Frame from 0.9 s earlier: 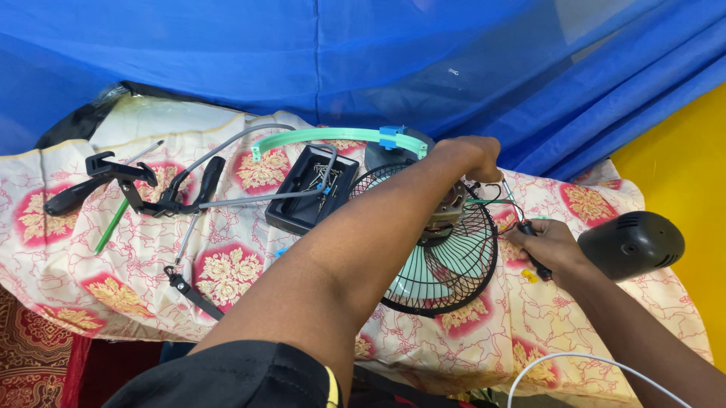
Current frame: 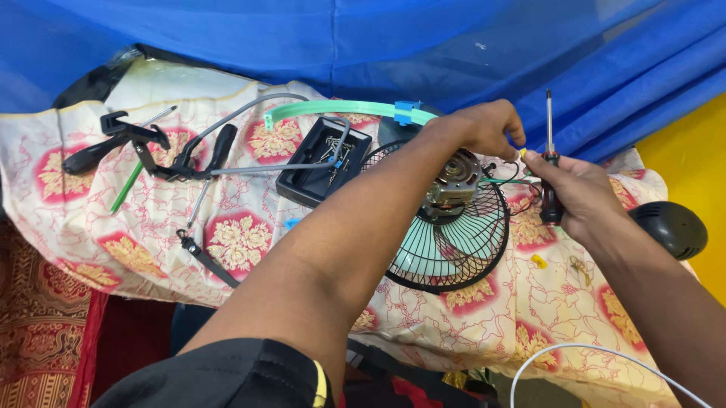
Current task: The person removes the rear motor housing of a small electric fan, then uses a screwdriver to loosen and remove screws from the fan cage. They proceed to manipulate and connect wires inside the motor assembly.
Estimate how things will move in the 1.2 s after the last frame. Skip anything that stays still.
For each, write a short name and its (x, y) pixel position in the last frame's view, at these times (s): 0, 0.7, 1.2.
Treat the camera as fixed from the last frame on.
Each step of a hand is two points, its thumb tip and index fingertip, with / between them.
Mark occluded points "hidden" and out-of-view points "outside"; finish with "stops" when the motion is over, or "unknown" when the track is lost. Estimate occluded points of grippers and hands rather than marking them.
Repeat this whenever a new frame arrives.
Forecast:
black-handled screwdriver: (550, 158) (548, 210) (527, 211)
left hand: (514, 162)/(518, 142) (462, 120)/(460, 122) (450, 122)/(450, 121)
right hand: (530, 155)/(528, 164) (529, 213)/(536, 222) (510, 204)/(512, 220)

